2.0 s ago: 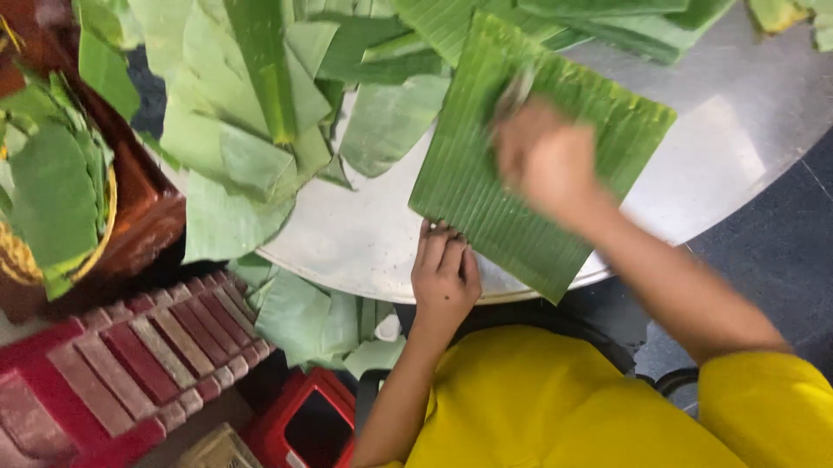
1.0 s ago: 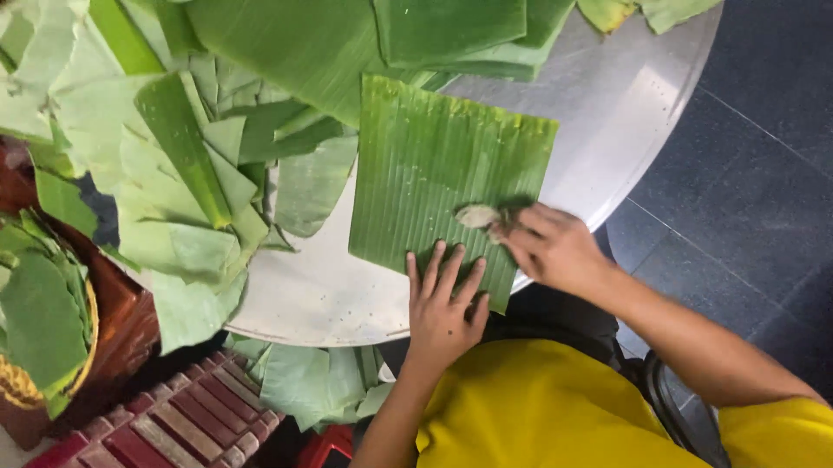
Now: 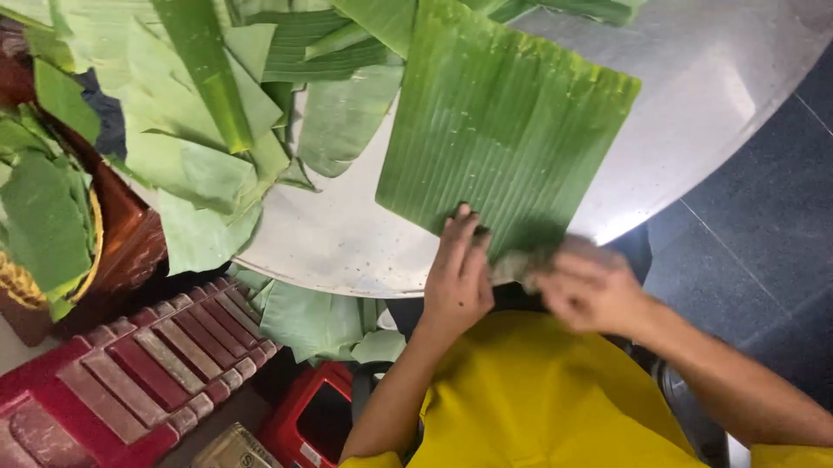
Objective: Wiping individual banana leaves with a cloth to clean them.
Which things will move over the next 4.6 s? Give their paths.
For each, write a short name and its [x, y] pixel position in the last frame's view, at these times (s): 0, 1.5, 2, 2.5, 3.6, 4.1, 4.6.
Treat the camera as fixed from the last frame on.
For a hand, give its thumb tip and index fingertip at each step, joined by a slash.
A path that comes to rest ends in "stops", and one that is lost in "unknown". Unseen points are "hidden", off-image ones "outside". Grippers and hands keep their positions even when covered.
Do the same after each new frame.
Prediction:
crumpled grey-beige cloth: [523, 266] [635, 148] [660, 94] [691, 106] [691, 106] hidden hidden
square banana leaf piece: [501, 137] [285, 322] [253, 357] [305, 316] stops
left hand: [474, 253]/[487, 234] [146, 454]/[166, 440] [225, 435]/[216, 427] [233, 340]/[203, 357] [344, 266]/[325, 247] [421, 271]/[311, 199] [414, 259]/[402, 217]
right hand: [532, 294]/[536, 299] [640, 155]/[634, 129] [692, 92]/[694, 57] outside unknown

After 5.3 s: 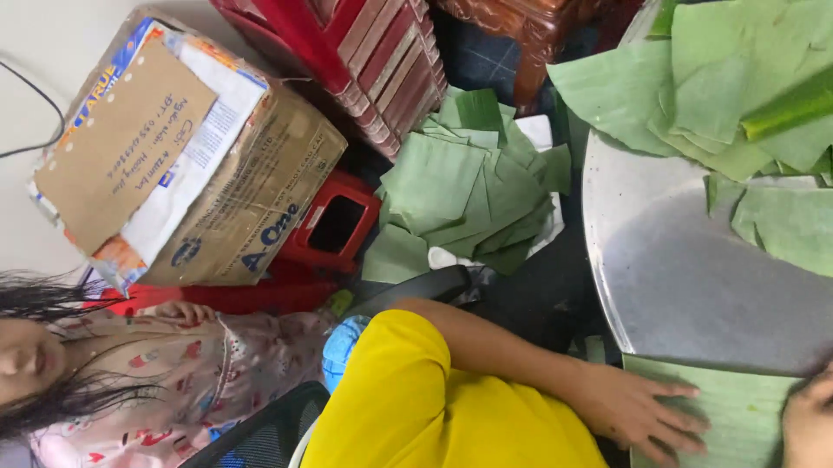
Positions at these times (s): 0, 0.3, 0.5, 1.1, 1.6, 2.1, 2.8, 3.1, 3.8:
crumpled grey-beige cloth: hidden hidden outside [758, 379] [707, 354] [730, 286] [670, 337] [788, 352] outside
split rectangular banana leaf piece: [713, 416] [788, 446] [793, 387] [790, 372] [782, 359] [808, 374] [790, 355] [780, 398] [791, 400]
left hand: [648, 445]/[670, 460] [658, 407]/[686, 403] [674, 333]/[700, 331] [630, 387]/[648, 386] [628, 374]/[635, 368] [649, 355]/[653, 353] [684, 262]/[710, 254] [637, 324]/[659, 321] [647, 319]/[650, 319]

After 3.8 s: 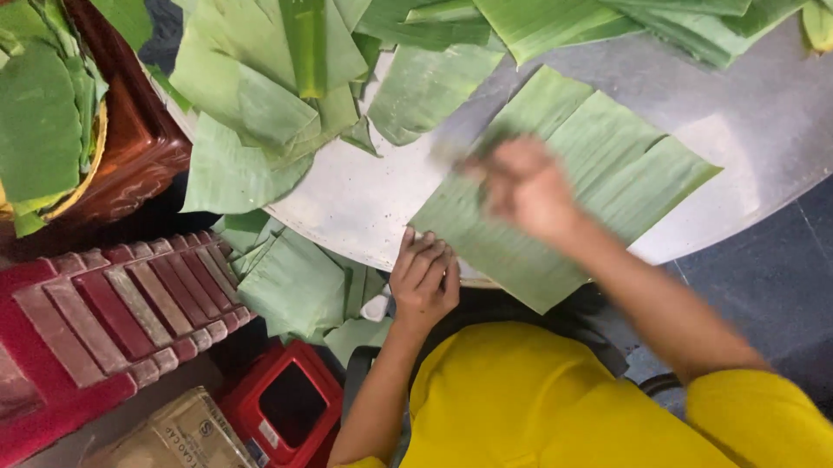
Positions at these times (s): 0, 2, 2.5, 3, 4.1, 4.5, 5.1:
crumpled grey-beige cloth: [462, 159] [706, 125] [829, 153] [485, 225] [475, 41] [429, 224] [482, 130]
split rectangular banana leaf piece: [566, 186] [575, 199] [627, 154] [539, 111] [526, 120] [540, 180] [537, 199]
left hand: [453, 256]/[454, 253] [462, 267]/[465, 268] [461, 210]/[465, 235] [513, 261]/[512, 255] [505, 261]/[505, 252] [460, 253]/[458, 248] [452, 256]/[450, 255]
right hand: [480, 176]/[456, 165] [703, 175]/[687, 169] outside [521, 221]/[509, 218] [506, 58]/[485, 45] [453, 222]/[449, 220] [488, 179]/[474, 181]

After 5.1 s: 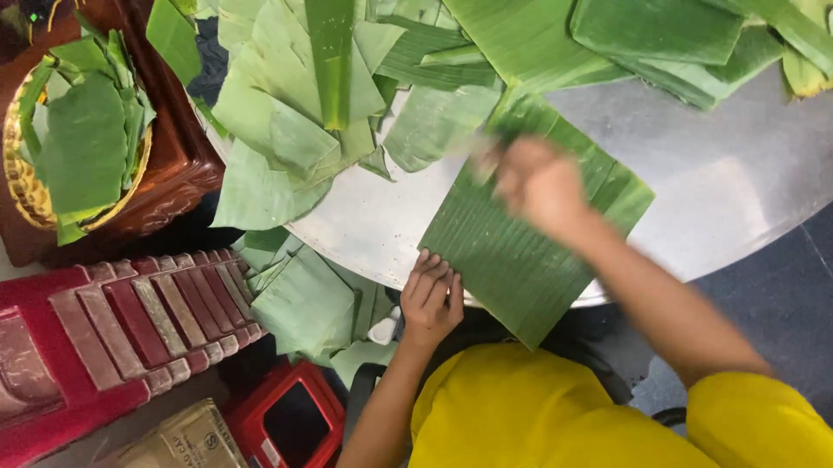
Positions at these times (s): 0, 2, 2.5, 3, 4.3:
crumpled grey-beige cloth: [487, 156] [690, 105] [700, 121] stops
split rectangular banana leaf piece: [536, 218] [282, 314] [311, 306] stops
yellow-edged banana leaf piece: hidden hidden hidden outside [518, 171]
left hand: [458, 272]/[456, 271] [232, 392]/[231, 366] [386, 258]/[369, 240] [452, 241]/[437, 219] [412, 239]/[413, 222]
right hand: [492, 201]/[480, 203] [741, 112]/[742, 97] [786, 12]/outside outside [576, 231]/[561, 201]

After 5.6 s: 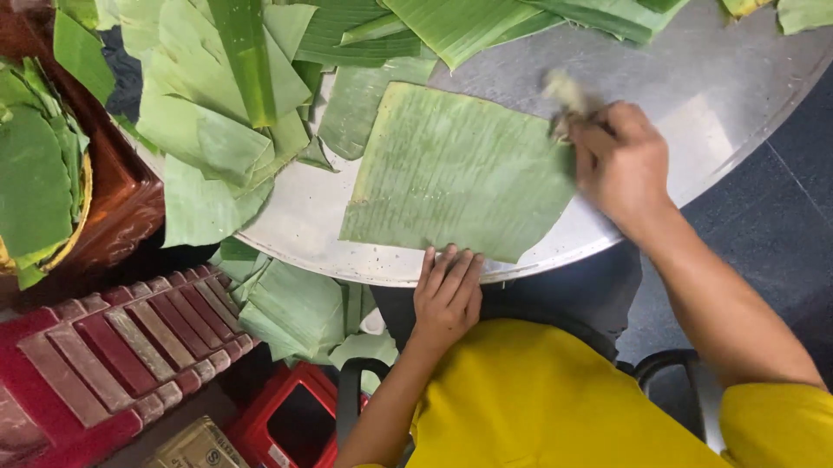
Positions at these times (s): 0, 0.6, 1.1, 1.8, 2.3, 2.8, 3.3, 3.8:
crumpled grey-beige cloth: [570, 107] [450, 194] [378, 230] [417, 68] [687, 67] [748, 79] [648, 95] [551, 91]
yellow-edged banana leaf piece: [456, 175] [468, 170] [472, 168] [476, 182] [523, 163] [580, 176] [466, 136] [449, 146]
left hand: [474, 277]/[482, 258] [446, 271]/[453, 256] [424, 268]/[424, 256] [418, 263]/[424, 250] [494, 265]/[494, 237] [508, 226]/[507, 246] [444, 220]/[422, 226] [466, 280]/[469, 269]
right hand: [554, 157]/[560, 170] [467, 199]/[470, 194] [403, 207]/[405, 205] [417, 128]/[436, 137] [667, 119]/[665, 108] [773, 107]/[773, 80] [635, 137]/[622, 135] [500, 164]/[499, 158]

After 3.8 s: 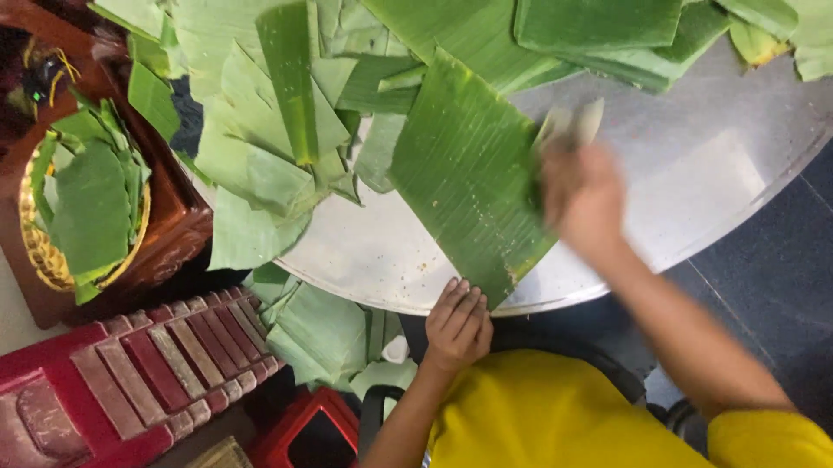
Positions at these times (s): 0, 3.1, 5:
crumpled grey-beige cloth: [568, 130] [588, 81] [588, 81]
yellow-edged banana leaf piece: [471, 179] [518, 200] [501, 184]
left hand: [486, 307]/[489, 296] [455, 208]/[430, 152] [435, 170]/[403, 132]
right hand: [519, 197]/[519, 192] [712, 156]/[696, 116] outside

